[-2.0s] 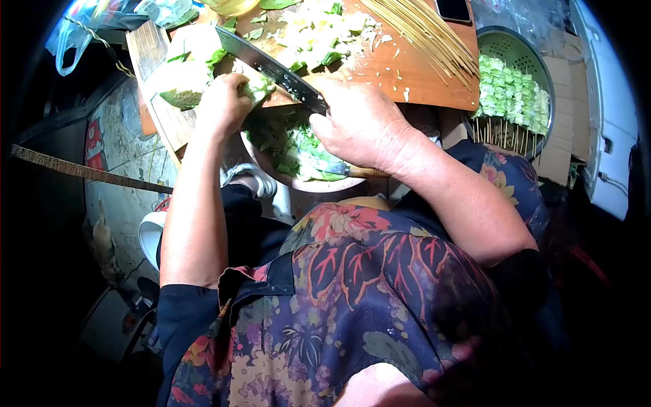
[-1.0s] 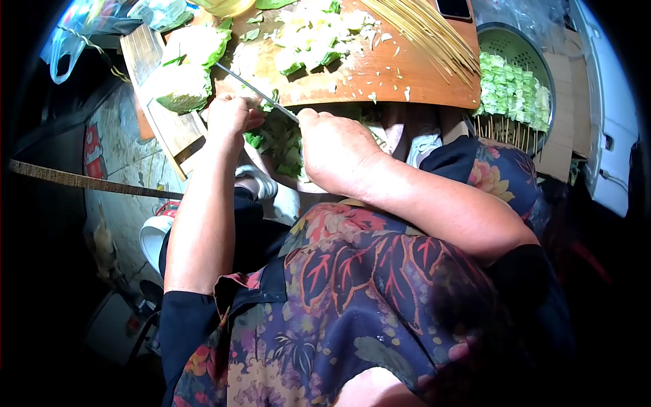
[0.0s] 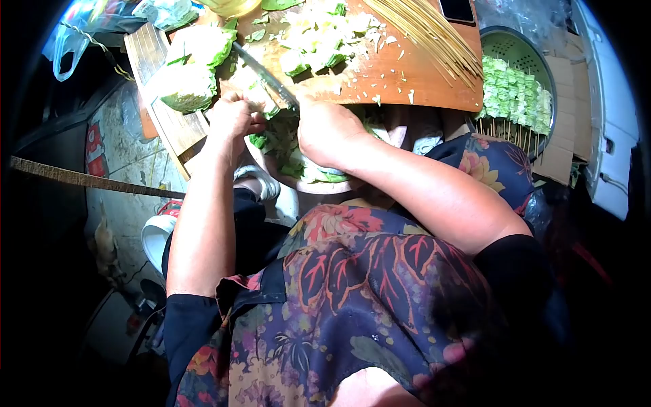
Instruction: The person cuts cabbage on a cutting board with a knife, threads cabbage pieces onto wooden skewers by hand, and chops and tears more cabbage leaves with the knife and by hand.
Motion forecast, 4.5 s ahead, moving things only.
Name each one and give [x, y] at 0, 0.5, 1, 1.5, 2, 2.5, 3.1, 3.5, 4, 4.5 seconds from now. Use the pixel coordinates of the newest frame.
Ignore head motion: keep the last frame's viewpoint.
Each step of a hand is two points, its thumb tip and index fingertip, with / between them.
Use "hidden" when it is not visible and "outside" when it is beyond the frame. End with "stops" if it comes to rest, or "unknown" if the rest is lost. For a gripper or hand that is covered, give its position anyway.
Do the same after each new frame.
cleaver with dark blade and wooden handle: [273, 82] [268, 97] [269, 91] [270, 90] [265, 105] [260, 105] [276, 72] [283, 68] [281, 73] [284, 75]
small cabbage wedge: [256, 96] [249, 94] [247, 96] [245, 99] [245, 102] [244, 102] [250, 85] stops
left hand: [261, 101]/[257, 99] [249, 99]/[244, 94] [244, 96]/[242, 90] [247, 99]/[240, 99] [241, 103]/[238, 102] [246, 108]/[237, 106] [249, 92]/[247, 84] [244, 90]/[242, 80] [247, 91]/[246, 92] [255, 89]/[247, 96]
right hand: [311, 127]/[313, 117] [321, 137]/[321, 122] [321, 129]/[320, 124] [318, 123]/[315, 118] [321, 139]/[318, 131] [311, 138]/[309, 132] [319, 111]/[322, 99] [330, 110]/[332, 102] [331, 115]/[329, 107] [335, 117]/[333, 105]

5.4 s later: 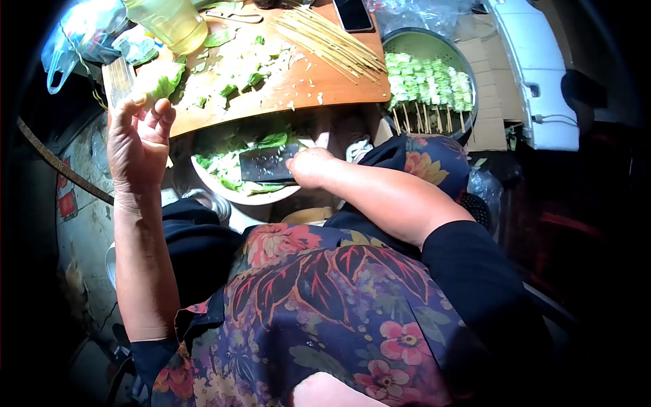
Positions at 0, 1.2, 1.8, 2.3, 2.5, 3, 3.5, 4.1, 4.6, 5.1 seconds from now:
wooden skewer: hidden [264, 81] [231, 86] [226, 82] [226, 79] [227, 69] [231, 80] [234, 58] stops
cut cabbage piece: [148, 90] [204, 58] [173, 61] [180, 53] [188, 49] [216, 57] [237, 76] hidden hidden hidden
left hand: [136, 98]/[141, 90] [200, 57]/[203, 55] [173, 63]/[172, 60] [183, 59]/[176, 47] [190, 57]/[182, 44] [222, 60]/[212, 47] [240, 80]/[235, 66] [192, 97]/[187, 94] [199, 95]/[195, 100] [219, 83]/[223, 83]
right hand: [301, 174]/[298, 170] [279, 85]/[280, 83] [259, 98]/[255, 96] [245, 97]/[248, 102] [244, 95]/[248, 100] [239, 81]/[243, 94] [254, 78]/[255, 91] [257, 67]/[260, 80] [263, 66]/[263, 81] [262, 67]/[262, 80]

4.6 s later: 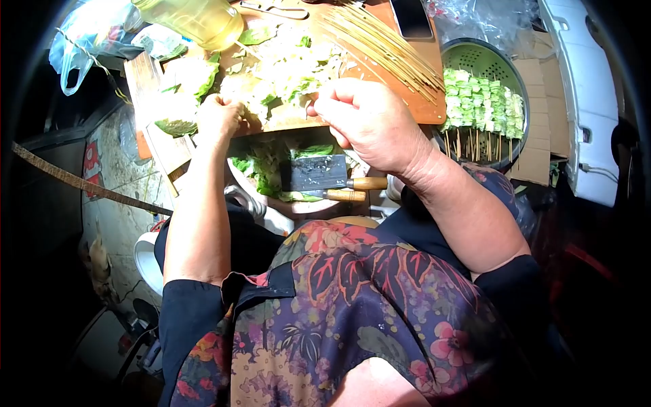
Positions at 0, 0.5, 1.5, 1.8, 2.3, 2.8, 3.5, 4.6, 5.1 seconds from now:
wooden skewer: [290, 85] [287, 85] [290, 81] [290, 82] [276, 100] [271, 101] [278, 101] [299, 67] [307, 58]
cut cabbage piece: hidden [258, 95] [264, 102] [267, 96] [217, 66] [205, 60] [233, 62] hidden hidden
left hand: [236, 101]/[232, 105] [260, 92]/[265, 92] [269, 94]/[260, 99] [279, 97]/[267, 94] [208, 72]/[210, 72] [208, 70]/[196, 60] [240, 74]/[221, 59] [287, 79]/[284, 83] [290, 81]/[285, 71]
right hand: [320, 104]/[318, 118] [319, 105]/[317, 117] [322, 106]/[322, 117] [320, 105]/[322, 117] [309, 124]/[312, 133] [305, 123]/[308, 135] [314, 128]/[314, 136] [333, 83]/[330, 101] [338, 88]/[339, 108]

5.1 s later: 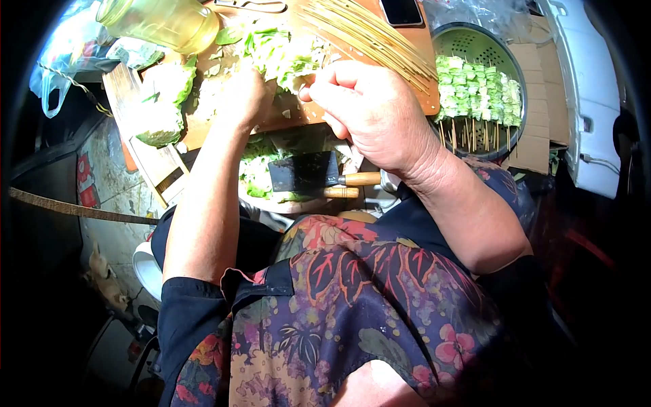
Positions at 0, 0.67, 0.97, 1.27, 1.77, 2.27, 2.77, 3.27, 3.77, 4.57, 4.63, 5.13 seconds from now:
wooden skewer: [278, 60] [278, 62] [278, 63] [280, 62] [279, 65] [265, 88] [249, 102] [251, 102] [254, 110] [252, 112] [250, 112] [255, 104]
cut cabbage piece: hidden hidden hidden hidden hidden [199, 45] [186, 59] [189, 59] [197, 66] [202, 75] [202, 75] [208, 63]
left hand: [270, 79]/[265, 69] [275, 90]/[262, 82] [295, 85]/[286, 63] [297, 86]/[293, 67] [314, 101]/[307, 83] [193, 54]/[196, 49] [184, 62]/[177, 47] [173, 63]/[176, 49] [182, 66]/[181, 57] [181, 68]/[186, 68] [181, 68]/[186, 67] [186, 64]/[191, 59]
right hand: [315, 91]/[318, 112] [314, 91]/[311, 105] [314, 91]/[313, 108] [317, 91]/[315, 108] [318, 94]/[316, 108] [314, 117]/[318, 129] [298, 130]/[302, 141] [296, 129]/[300, 137] [299, 135]/[303, 145] [294, 134]/[300, 142] [296, 136]/[302, 144] [301, 133]/[308, 140]

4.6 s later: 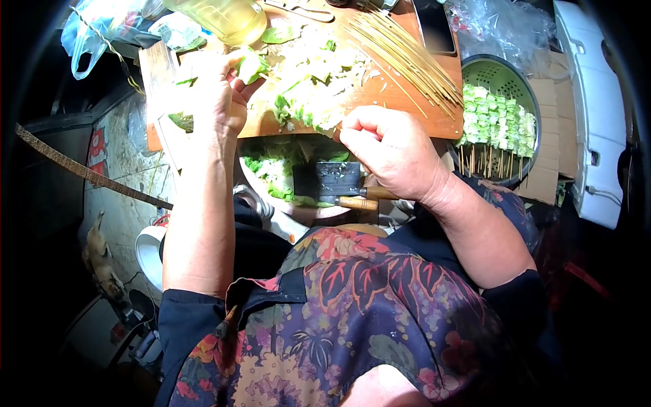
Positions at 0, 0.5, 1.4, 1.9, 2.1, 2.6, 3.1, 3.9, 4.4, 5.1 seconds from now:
wooden skewer: [308, 108] [314, 101] [313, 104] [322, 101] [322, 93] [330, 84] [323, 99] [315, 102] [305, 96] [298, 108]
cut cabbage piece: [252, 66] [262, 56] [264, 60] [292, 73] [290, 67] hidden hidden hidden hidden hidden
left hand: [234, 55]/[237, 56] [242, 51]/[245, 48] [254, 53]/[247, 48] [282, 64]/[280, 62] [267, 54]/[267, 53] [307, 109]/[304, 101] [262, 60]/[256, 59] [257, 62]/[262, 54] [246, 64]/[247, 44] [241, 79]/[241, 64]
right hand: [349, 137]/[351, 146] [354, 135]/[357, 143] [351, 137]/[351, 145] [348, 129]/[352, 139] [350, 118]/[351, 131] [357, 111]/[356, 124] [356, 128]/[357, 140] [350, 129]/[349, 141] [342, 132]/[344, 140] [335, 152]/[335, 152]

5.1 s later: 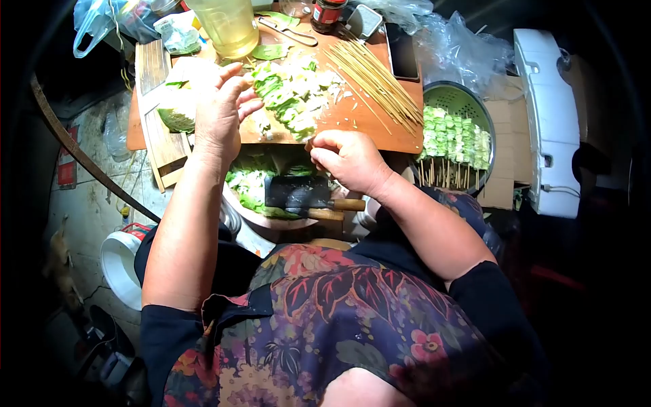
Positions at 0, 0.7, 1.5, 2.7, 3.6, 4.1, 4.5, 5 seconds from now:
wooden skewer: [289, 111] [266, 144] [358, 155] [484, 160] [486, 153] stops
wooden skewer: [371, 111] [371, 111] [371, 111] [371, 111] [371, 111] [371, 111] [361, 96] [351, 97]
left hand: [245, 79]/[243, 68] [251, 101]/[261, 102] [252, 116]/[275, 117] [278, 155]/[276, 146] [249, 91]/[247, 84] [283, 90]/[272, 91] [297, 96]/[283, 97] [280, 72]/[280, 71]
right hand: [316, 153]/[315, 154] [284, 196]/[283, 200] [357, 212]/[349, 210] [473, 171]/[470, 170] [477, 166]/[478, 160] [407, 126]/[404, 113] [377, 110]/[375, 110] [366, 114]/[371, 114]

